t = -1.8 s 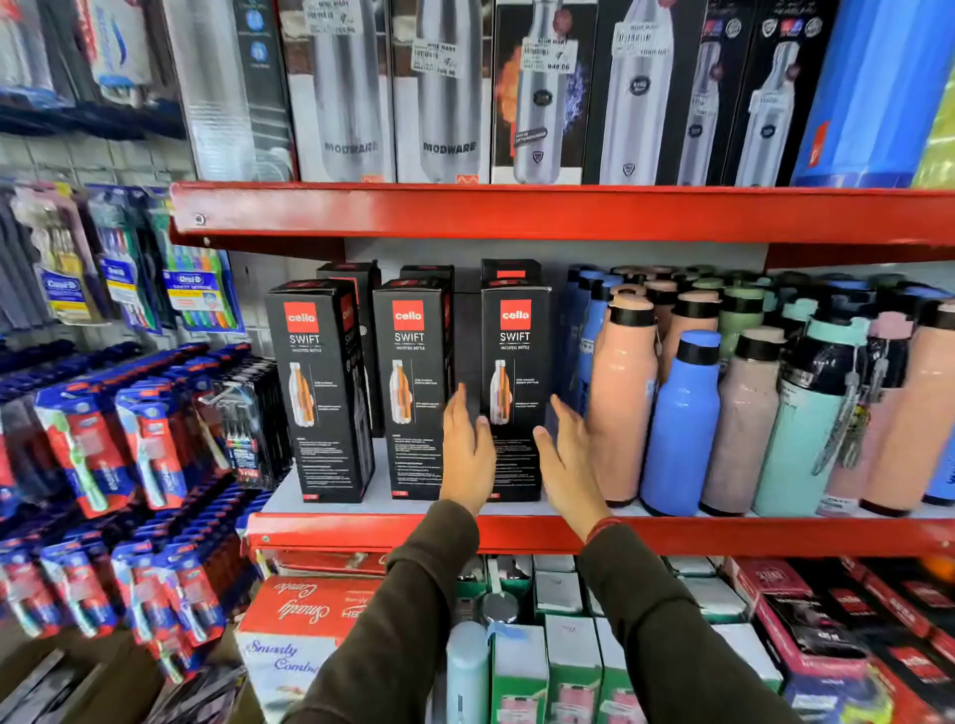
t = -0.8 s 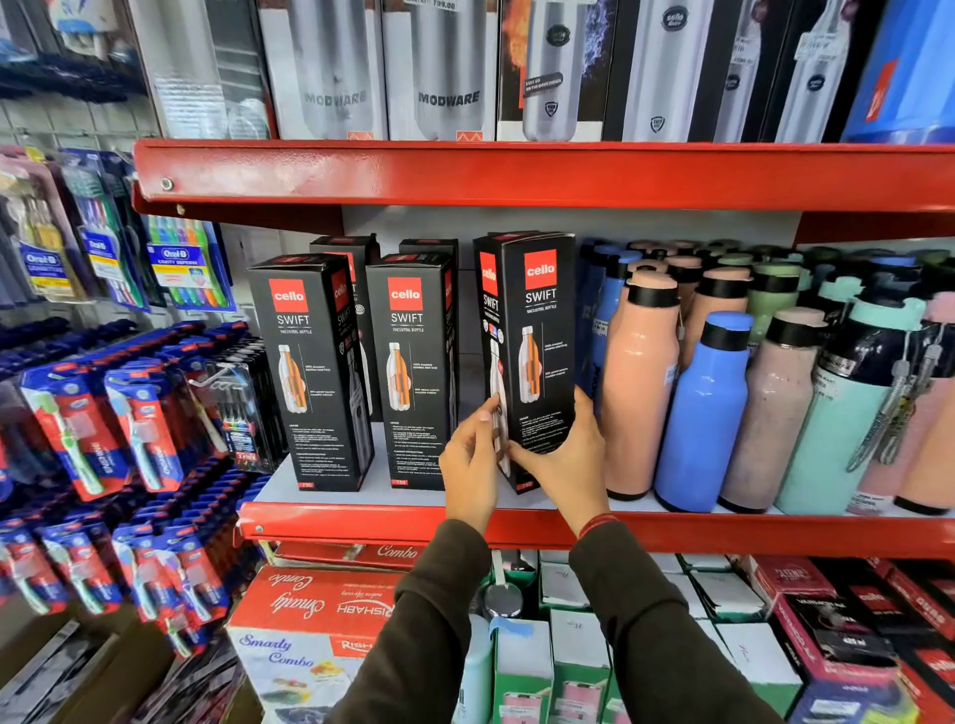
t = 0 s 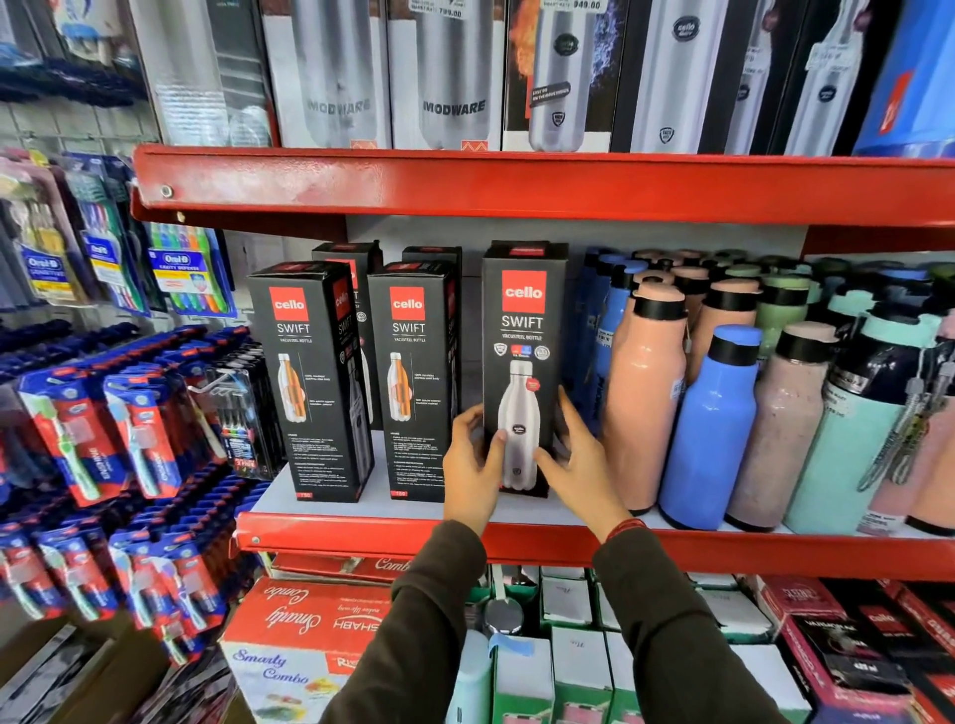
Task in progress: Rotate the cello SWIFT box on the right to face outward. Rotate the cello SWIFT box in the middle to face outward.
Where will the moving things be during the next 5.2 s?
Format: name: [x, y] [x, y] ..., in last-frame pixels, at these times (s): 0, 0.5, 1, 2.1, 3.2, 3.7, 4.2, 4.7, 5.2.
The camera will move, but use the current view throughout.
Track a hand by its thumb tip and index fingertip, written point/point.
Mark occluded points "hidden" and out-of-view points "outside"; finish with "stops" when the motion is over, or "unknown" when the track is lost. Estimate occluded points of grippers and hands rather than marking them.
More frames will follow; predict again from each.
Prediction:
left hand: [501, 433]/[486, 408] [502, 455]/[496, 423] [499, 455]/[491, 421] [397, 439]/[383, 412] [385, 428]/[382, 397] [391, 423]/[380, 394] [391, 443]/[385, 408] [384, 435]/[373, 404] [287, 430]/[270, 394]
right hand: [538, 450]/[553, 383] [549, 463]/[560, 400] [550, 460]/[561, 403] [445, 453]/[454, 415] [395, 455]/[451, 394] [429, 448]/[455, 395] [442, 452]/[459, 409] [441, 447]/[452, 417] [357, 440]/[363, 406]

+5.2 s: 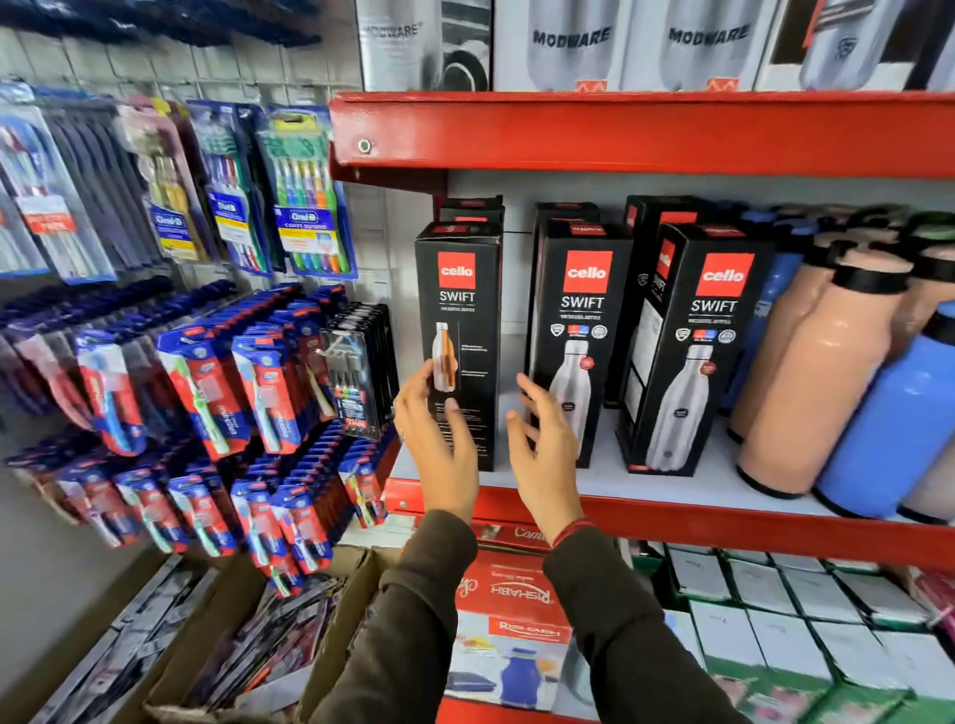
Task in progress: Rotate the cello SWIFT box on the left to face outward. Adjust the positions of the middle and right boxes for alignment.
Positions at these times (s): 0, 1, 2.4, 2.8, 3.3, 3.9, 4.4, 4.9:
left hand: [449, 402]/[431, 365] [394, 406]/[413, 368] [432, 403]/[429, 377] [427, 405]/[432, 386] [416, 429]/[419, 405] [522, 431]/[522, 391] [536, 412]/[526, 393] [537, 432]/[525, 414]
right hand: [515, 414]/[518, 379] [426, 415]/[478, 367] [482, 409]/[496, 368] [485, 411]/[494, 382] [485, 436]/[493, 407] [599, 417]/[618, 389] [593, 415]/[600, 393] [603, 437]/[609, 411]

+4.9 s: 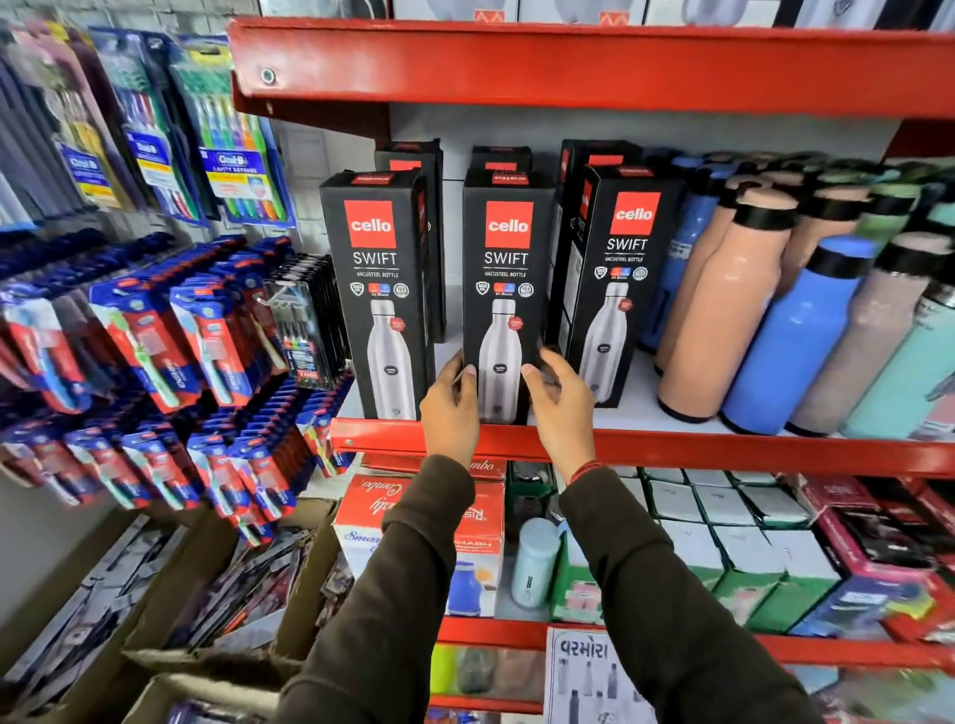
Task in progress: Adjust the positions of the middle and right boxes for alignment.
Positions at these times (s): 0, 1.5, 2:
black cello SWIFT bottle box: [615, 291] [616, 299] [633, 312]
left hand: [468, 368]/[459, 353] [587, 345]/[571, 330] [600, 366]/[585, 348]
right hand: [528, 370]/[536, 348] [639, 349]/[645, 328] [653, 369]/[655, 344]

